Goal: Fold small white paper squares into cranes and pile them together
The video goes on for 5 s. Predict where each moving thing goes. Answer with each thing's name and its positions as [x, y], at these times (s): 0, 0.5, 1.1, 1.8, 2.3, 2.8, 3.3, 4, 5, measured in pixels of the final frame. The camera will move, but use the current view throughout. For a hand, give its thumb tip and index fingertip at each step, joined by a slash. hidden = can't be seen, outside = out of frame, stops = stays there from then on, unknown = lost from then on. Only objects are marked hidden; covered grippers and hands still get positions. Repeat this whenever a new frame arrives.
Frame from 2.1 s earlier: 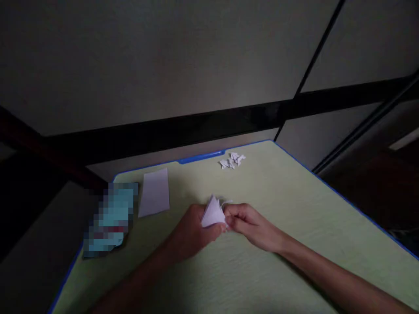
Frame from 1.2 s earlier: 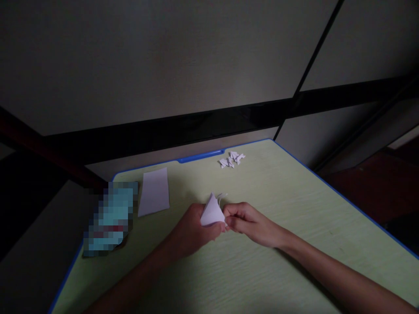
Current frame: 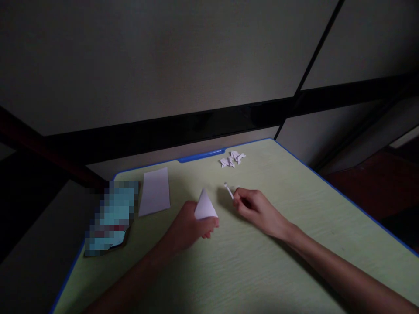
creased white origami paper: [206, 207] [205, 204] [213, 216] [215, 222] [219, 214] [209, 204] [214, 202] [208, 194] [202, 199]
thin white paper strip: [229, 191] [239, 162] hidden hidden hidden hidden hidden hidden hidden
left hand: [217, 219]/[214, 226] [218, 211]/[216, 218] [225, 221]/[223, 232] [216, 207]/[229, 227] [223, 214]/[224, 213] [202, 194]/[205, 186] [209, 201]/[205, 191] [201, 193]/[203, 186] [191, 189]/[192, 186]
right hand: [236, 206]/[238, 213] [239, 168]/[246, 172] [215, 209]/[220, 206] [222, 208]/[224, 210] [225, 208]/[222, 205] [229, 206]/[230, 198] [221, 204]/[226, 205] [220, 210]/[220, 196] [218, 218]/[209, 219]

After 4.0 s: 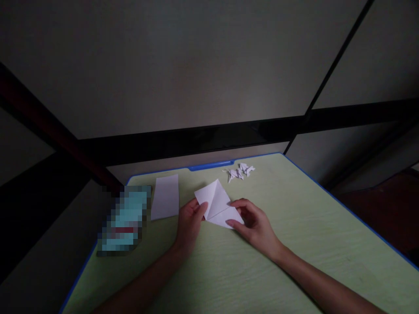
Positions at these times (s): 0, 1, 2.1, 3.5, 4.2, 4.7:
creased white origami paper: [218, 205] [212, 209] [223, 213] [224, 205] [227, 207] [221, 200]
left hand: [211, 203]/[213, 196] [202, 198]/[202, 195] [220, 219]/[213, 203] [223, 217]/[215, 203] [224, 218]/[216, 202] [220, 212]/[212, 199]
right hand: [229, 222]/[230, 208] [227, 230]/[219, 230] [230, 235]/[225, 236] [228, 215]/[232, 201] [234, 204]/[241, 221] [224, 214]/[225, 226]

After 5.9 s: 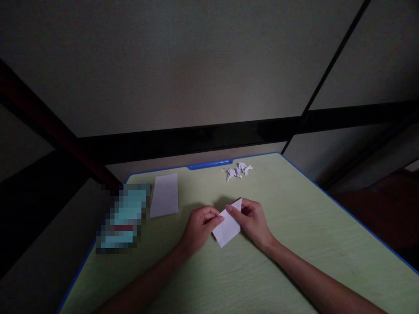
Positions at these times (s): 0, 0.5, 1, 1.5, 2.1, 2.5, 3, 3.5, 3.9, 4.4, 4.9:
creased white origami paper: [227, 225] [223, 229] [219, 227] [222, 226] [222, 227] [221, 226] [219, 220] [221, 216] [222, 217] stops
left hand: [225, 217]/[221, 220] [217, 217]/[215, 219] [221, 217]/[220, 223] [220, 214]/[220, 223] [223, 213]/[220, 223] [223, 213]/[220, 223] [219, 210]/[218, 217] stops
right hand: [226, 208]/[231, 215] [233, 229]/[224, 224] [225, 221]/[235, 236] [226, 215]/[235, 228] [226, 217]/[234, 228] [226, 215]/[234, 228] [223, 216]/[227, 222] [225, 212]/[229, 217] [226, 212]/[233, 219] [227, 211]/[233, 222] [228, 208]/[233, 219]

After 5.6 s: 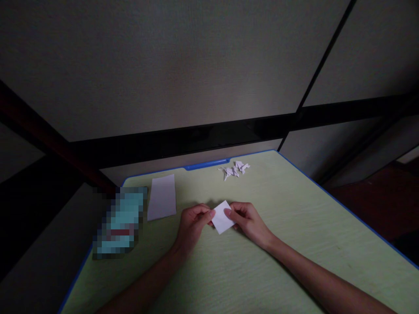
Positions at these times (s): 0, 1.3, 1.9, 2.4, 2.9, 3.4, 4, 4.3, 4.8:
creased white origami paper: [223, 217] [220, 215] [222, 218] [226, 228] [225, 225] [220, 213] [218, 206] stops
left hand: [217, 212]/[215, 222] [218, 214]/[214, 226] [220, 217]/[215, 228] [223, 225]/[216, 235] [223, 219]/[218, 230] [215, 210]/[216, 217] [212, 206]/[211, 208] [216, 209]/[215, 211] [216, 209]/[215, 216]
right hand: [223, 209]/[230, 224] [228, 208]/[232, 223] [224, 209]/[231, 222] [224, 213]/[229, 223] [224, 210]/[224, 219] [223, 211]/[230, 220] [223, 207]/[223, 209] [224, 208]/[231, 204] [223, 207]/[226, 216]

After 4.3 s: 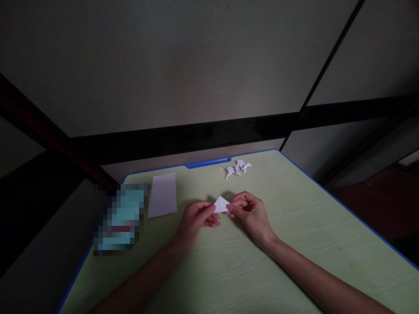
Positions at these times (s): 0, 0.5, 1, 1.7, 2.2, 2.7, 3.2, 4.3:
creased white origami paper: [221, 206] [221, 206] [224, 206] [226, 205] [226, 205] [226, 201] [221, 210] [219, 215]
left hand: [218, 208]/[217, 209] [218, 208]/[217, 215] [217, 209]/[220, 200] [220, 210]/[223, 200] [218, 206]/[215, 215] [216, 205]/[216, 215] [219, 211]/[217, 217] [213, 203]/[213, 207]
right hand: [226, 207]/[233, 202] [225, 205]/[227, 215] [225, 214]/[222, 199] [224, 213]/[224, 202] [224, 208]/[229, 212] [235, 194]/[232, 210] [227, 203]/[226, 218] [226, 215]/[224, 215]

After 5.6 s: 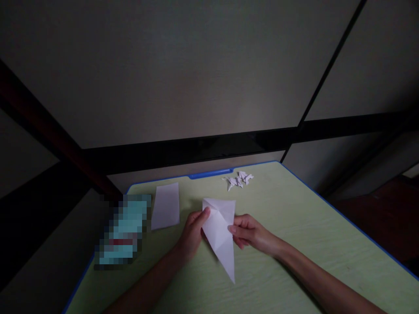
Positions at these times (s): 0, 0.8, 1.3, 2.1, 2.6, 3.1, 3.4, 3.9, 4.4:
creased white origami paper: [221, 232] [230, 227] [231, 232] [226, 247] [232, 241] [233, 244] [229, 244] [228, 245] [224, 240]
left hand: [211, 210]/[213, 220] [231, 233]/[228, 225] [225, 241]/[230, 220] [216, 217]/[215, 228] [225, 226]/[230, 214] [224, 225]/[229, 222] [224, 225]/[230, 219] [222, 221]/[219, 216] [219, 219]/[218, 213]
right hand: [229, 228]/[236, 242] [225, 227]/[225, 233] [236, 213]/[235, 221] [226, 224]/[225, 226] [233, 215]/[231, 218] [231, 217]/[228, 221] [232, 217]/[229, 222] [227, 222]/[229, 228] [232, 219]/[229, 220]

